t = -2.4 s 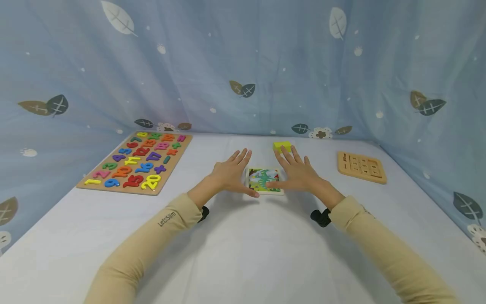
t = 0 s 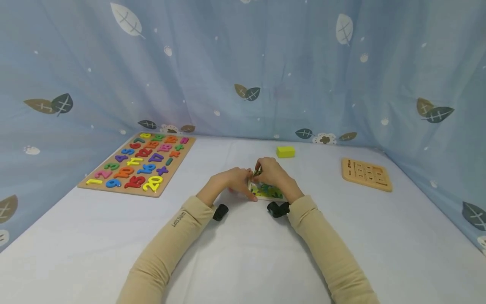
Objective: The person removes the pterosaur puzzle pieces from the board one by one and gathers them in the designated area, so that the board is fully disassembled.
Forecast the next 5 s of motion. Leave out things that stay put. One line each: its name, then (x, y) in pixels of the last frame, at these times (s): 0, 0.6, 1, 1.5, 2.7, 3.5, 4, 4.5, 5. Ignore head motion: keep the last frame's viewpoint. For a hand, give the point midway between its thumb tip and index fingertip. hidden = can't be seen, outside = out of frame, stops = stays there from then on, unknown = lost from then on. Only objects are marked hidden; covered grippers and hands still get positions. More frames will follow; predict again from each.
puzzle piece with brown and green patch: (257, 172) (259, 167) (276, 165) (290, 176) stops
right hand: (252, 176) (254, 173) (270, 171) (286, 176) (277, 173) (262, 179) (262, 176) (260, 176) (267, 173)

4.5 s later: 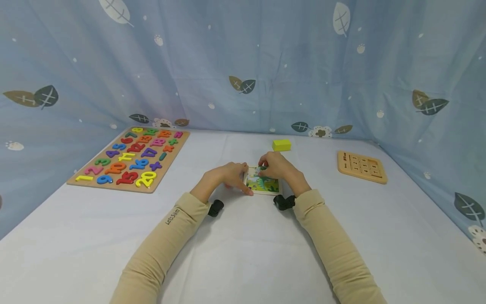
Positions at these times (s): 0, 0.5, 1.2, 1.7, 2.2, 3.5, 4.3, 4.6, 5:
white puzzle piece with teal pterosaur head: (263, 168) (268, 164) (284, 165) (293, 168) (300, 171) stops
right hand: (257, 171) (263, 168) (283, 167) (293, 169) (299, 172) (289, 169) (267, 173) stops

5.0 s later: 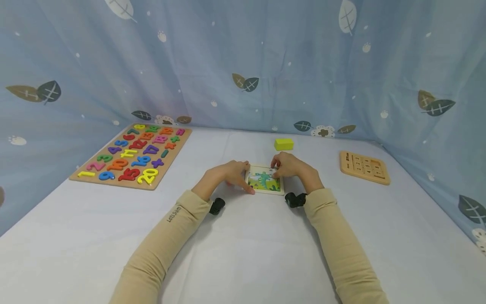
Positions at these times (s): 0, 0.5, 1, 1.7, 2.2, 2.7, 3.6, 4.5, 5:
white puzzle piece with red spot: (275, 171) (274, 170) (275, 170) (275, 170) (282, 165) (296, 162) (319, 188) (317, 181) (318, 175)
right hand: (271, 173) (270, 172) (272, 172) (271, 173) (278, 166) (292, 163) (317, 172) (317, 184) (317, 177)

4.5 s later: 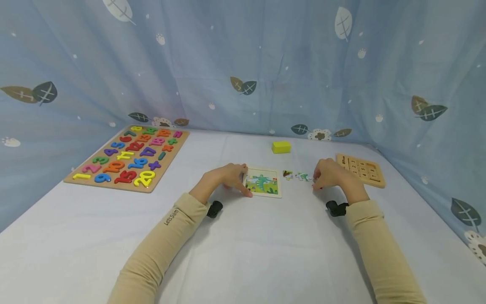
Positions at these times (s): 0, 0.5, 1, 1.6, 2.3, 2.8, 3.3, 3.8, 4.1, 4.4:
right hand: (314, 186) (314, 180) (310, 177) (283, 173) (247, 181) stops

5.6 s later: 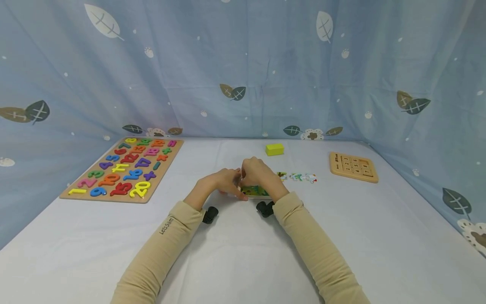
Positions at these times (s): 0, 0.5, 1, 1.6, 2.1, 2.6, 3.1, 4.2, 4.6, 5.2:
pale puzzle piece with teal wing tip: (243, 178) (243, 178) (243, 178) (248, 176) (265, 175) (278, 181) (284, 185) stops
right hand: (240, 183) (240, 184) (240, 182) (245, 180) (262, 180) (275, 184) stops

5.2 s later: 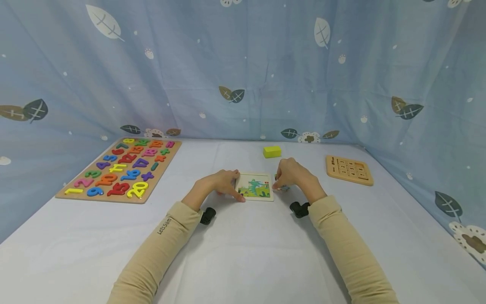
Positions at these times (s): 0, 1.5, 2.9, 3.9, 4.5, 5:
puzzle piece with teal pterosaur body: (254, 184) (253, 182) (253, 180) (259, 176) (272, 177) (286, 178)
right hand: (274, 186) (249, 186) (248, 187) (255, 183) (269, 182) (282, 183)

